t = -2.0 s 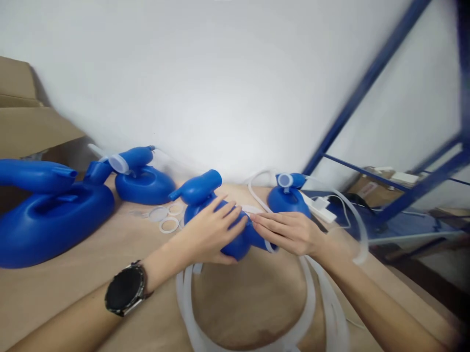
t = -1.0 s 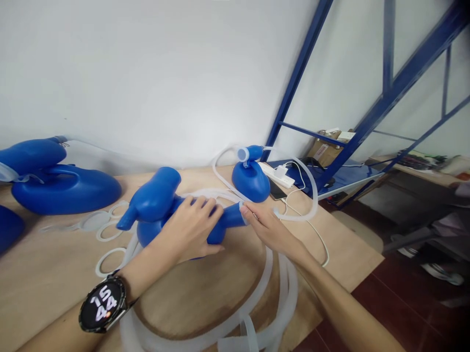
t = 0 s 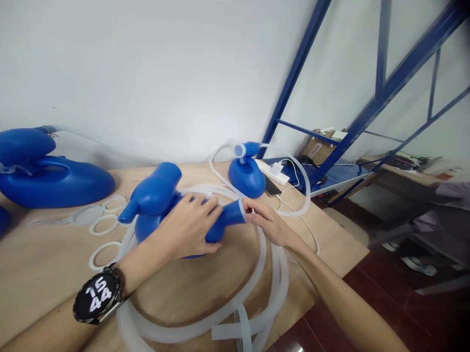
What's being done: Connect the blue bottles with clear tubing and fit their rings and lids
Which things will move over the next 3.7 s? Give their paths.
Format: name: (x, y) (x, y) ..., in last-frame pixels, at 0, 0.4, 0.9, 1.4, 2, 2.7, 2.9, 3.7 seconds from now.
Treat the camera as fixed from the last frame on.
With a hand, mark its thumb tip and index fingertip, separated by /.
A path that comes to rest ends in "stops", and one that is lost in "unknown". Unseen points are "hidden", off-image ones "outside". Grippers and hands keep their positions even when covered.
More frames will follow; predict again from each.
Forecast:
blue bottle with clipped-on funnel: (173, 219) (173, 219) (173, 219) (172, 220) (172, 221) (171, 224) (174, 223) (174, 188)
white plastic ring: (242, 210) (243, 211) (243, 212) (244, 212) (244, 213) (244, 207) (247, 203) (215, 187)
left hand: (219, 241)/(217, 212) (218, 242)/(215, 215) (217, 242)/(214, 216) (218, 243)/(214, 217) (220, 241)/(215, 215) (220, 241)/(217, 215) (220, 242)/(219, 214) (182, 215)/(207, 186)
right hand: (244, 214)/(252, 218) (248, 223)/(253, 221) (250, 223)/(254, 222) (250, 223)/(251, 222) (246, 222)/(225, 206) (249, 213)/(229, 207) (250, 209)/(229, 198) (215, 192)/(212, 190)

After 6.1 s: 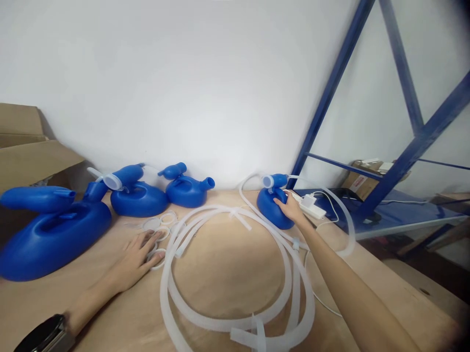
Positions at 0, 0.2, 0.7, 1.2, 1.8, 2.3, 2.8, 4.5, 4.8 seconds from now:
blue funnel cup: (278, 181) (278, 181) (278, 181) (278, 181) (278, 181) (278, 181) (273, 183) (257, 188) (259, 188)
translucent round lid: (267, 182) (267, 182) (267, 182) (267, 182) (267, 182) (267, 182) (265, 185) hidden (239, 197)
left hand: (159, 250)/(163, 234) (157, 247)/(162, 239) (149, 240)/(149, 242) (148, 241)/(146, 242) (150, 240)/(149, 242) (158, 245)/(153, 238) (158, 244)/(154, 237) unknown
right hand: (275, 197)/(282, 190) (276, 197)/(283, 190) (273, 196)/(279, 186) (272, 198)/(274, 188) (267, 196)/(269, 188) (265, 192)/(268, 194) (263, 194)/(265, 198) (251, 192)/(253, 180) (253, 194)/(255, 180)

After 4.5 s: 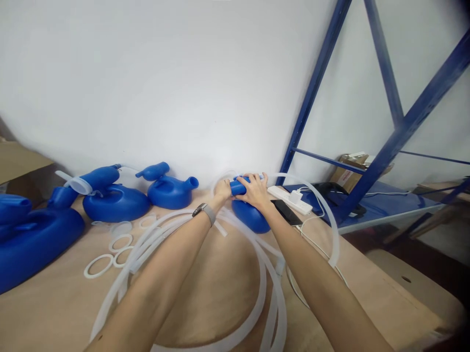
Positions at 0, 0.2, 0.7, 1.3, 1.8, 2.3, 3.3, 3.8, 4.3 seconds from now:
blue funnel cup: (242, 186) (244, 185) (248, 183) (245, 192) (227, 197) (198, 203) (146, 200) (133, 206) (123, 208)
translucent round lid: hidden (223, 196) (112, 242) (113, 242) (113, 242) hidden hidden hidden hidden
white plastic ring: hidden (232, 188) (236, 183) (234, 192) (207, 208) (125, 229) hidden hidden hidden
clear tube with bottle cap: (336, 249) (336, 249) (336, 249) (336, 249) (336, 249) (336, 249) (303, 255) stops
right hand: (236, 191)/(238, 178) (238, 193)/(240, 178) (238, 188)/(244, 176) (237, 195)/(242, 181) (223, 206)/(219, 186) (199, 211)/(195, 182) (209, 200)/(195, 196) (213, 198)/(204, 205) (204, 207)/(197, 192)

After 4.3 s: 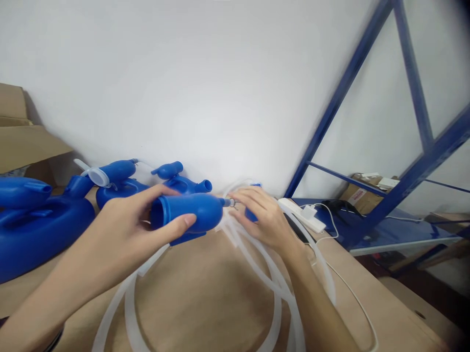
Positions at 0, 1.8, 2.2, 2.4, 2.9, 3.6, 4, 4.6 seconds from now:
blue bottle with handle: (258, 208) (258, 208) (263, 221) (266, 219) stops
blue funnel cup: (189, 213) hidden (109, 236) stops
clear tube with bottle cap: (328, 279) (309, 280) (299, 306) (279, 288) (286, 293) (286, 293) (280, 292) (278, 296)
right hand: (230, 214)/(225, 198) (255, 230)/(249, 220) (253, 199)/(254, 199) (256, 186)/(259, 184) (256, 186)/(258, 185) (253, 194)/(257, 194) (252, 197)/(255, 191) (249, 201)/(248, 194)

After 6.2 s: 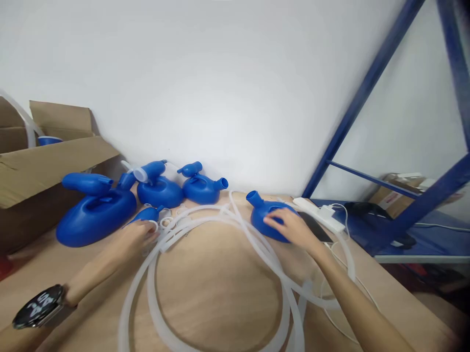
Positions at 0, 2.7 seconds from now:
clear tube with bottle cap: (301, 289) (292, 284)
right hand: (266, 220)/(265, 221) (247, 336)/(235, 315)

